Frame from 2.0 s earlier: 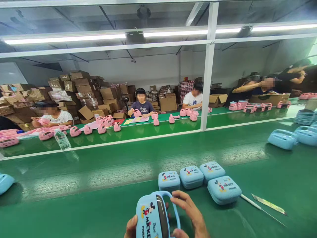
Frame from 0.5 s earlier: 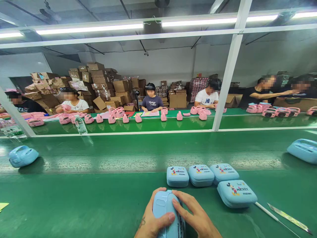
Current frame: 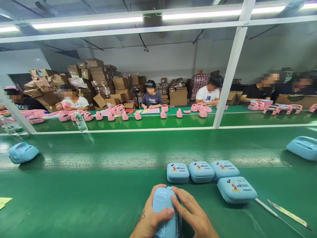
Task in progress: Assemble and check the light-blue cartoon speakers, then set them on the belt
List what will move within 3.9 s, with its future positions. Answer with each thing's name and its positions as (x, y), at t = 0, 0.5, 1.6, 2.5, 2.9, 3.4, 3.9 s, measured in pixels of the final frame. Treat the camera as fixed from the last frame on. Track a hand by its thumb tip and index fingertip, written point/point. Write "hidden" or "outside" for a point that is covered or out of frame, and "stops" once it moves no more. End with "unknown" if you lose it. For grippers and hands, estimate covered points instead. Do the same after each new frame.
light-blue cartoon speaker with handle: (165, 212) (164, 212) (160, 204) (168, 224) (161, 202) (169, 198) (170, 201)
left hand: (170, 210)/(165, 189) (166, 202)/(161, 187) (155, 191)/(153, 182) (180, 218)/(167, 198) (158, 213)/(151, 182) (164, 212)/(161, 179) (164, 208)/(164, 183)
right hand: outside/(171, 199) outside/(167, 195) (176, 203)/(178, 217) (174, 217)/(166, 194) (180, 202)/(171, 192) (177, 223)/(173, 188) (174, 217)/(171, 187)

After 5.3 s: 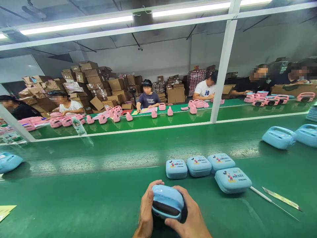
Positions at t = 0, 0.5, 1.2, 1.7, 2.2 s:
light-blue cartoon speaker with handle: (167, 202) (165, 205) (180, 202) (181, 205) (179, 205)
left hand: (150, 189)/(161, 184) (151, 182)/(162, 189) (187, 224)/(175, 193) (187, 223)/(179, 194) (183, 229)/(175, 193)
right hand: (168, 220)/(172, 189) (163, 226)/(167, 193) (194, 188)/(178, 186) (196, 182)/(180, 189) (198, 178)/(184, 183)

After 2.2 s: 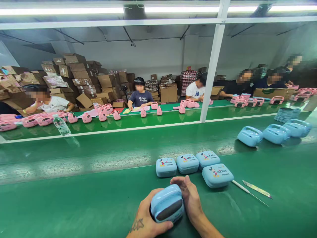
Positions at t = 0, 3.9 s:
light-blue cartoon speaker with handle: (167, 204) (93, 156)

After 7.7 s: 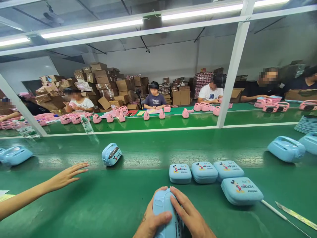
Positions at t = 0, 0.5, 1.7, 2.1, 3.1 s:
light-blue cartoon speaker with handle: (166, 213) (167, 216) (164, 217) (168, 204) (173, 203)
left hand: (167, 216)/(167, 191) (170, 218)/(167, 192) (169, 212)/(164, 193) (169, 229)/(156, 186) (174, 231)/(168, 191)
right hand: (172, 228)/(169, 201) (174, 228)/(172, 202) (171, 236)/(169, 200) (183, 216)/(171, 190) (178, 227)/(175, 187)

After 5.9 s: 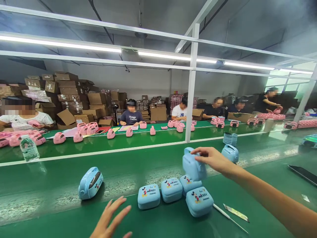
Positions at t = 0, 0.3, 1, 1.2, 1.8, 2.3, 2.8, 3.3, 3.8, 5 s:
light-blue cartoon speaker with handle: (194, 165) (152, 216) (107, 222) (107, 223) outside outside outside outside outside outside
light-blue Mickey front cover: (149, 194) (149, 194) (149, 194) (146, 189) (142, 233) outside outside outside outside outside
right hand: (194, 158)/(190, 156) (152, 192)/(144, 182) (153, 205)/(140, 192) (148, 204)/(140, 184) outside/(141, 219) outside/(140, 225) outside/(137, 232) outside outside/(134, 236) outside

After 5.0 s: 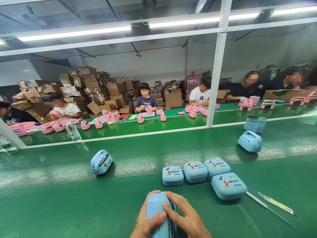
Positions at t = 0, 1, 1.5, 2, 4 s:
light-blue cartoon speaker with handle: (160, 216) (169, 201) (166, 205) (166, 211) (122, 160)
light-blue cartoon speaker with handle: (250, 141) (250, 141) (250, 141) (250, 141) (221, 160)
light-blue Mickey front cover: (169, 218) (168, 215) (167, 215) (167, 223) (125, 162)
left hand: (162, 214)/(161, 194) (160, 223)/(154, 186) (168, 228)/(163, 196) (163, 237)/(162, 197) unknown
right hand: (165, 227)/(162, 207) (171, 225)/(169, 188) (170, 228)/(168, 192) (176, 224)/(169, 188) (209, 150)/(210, 150)

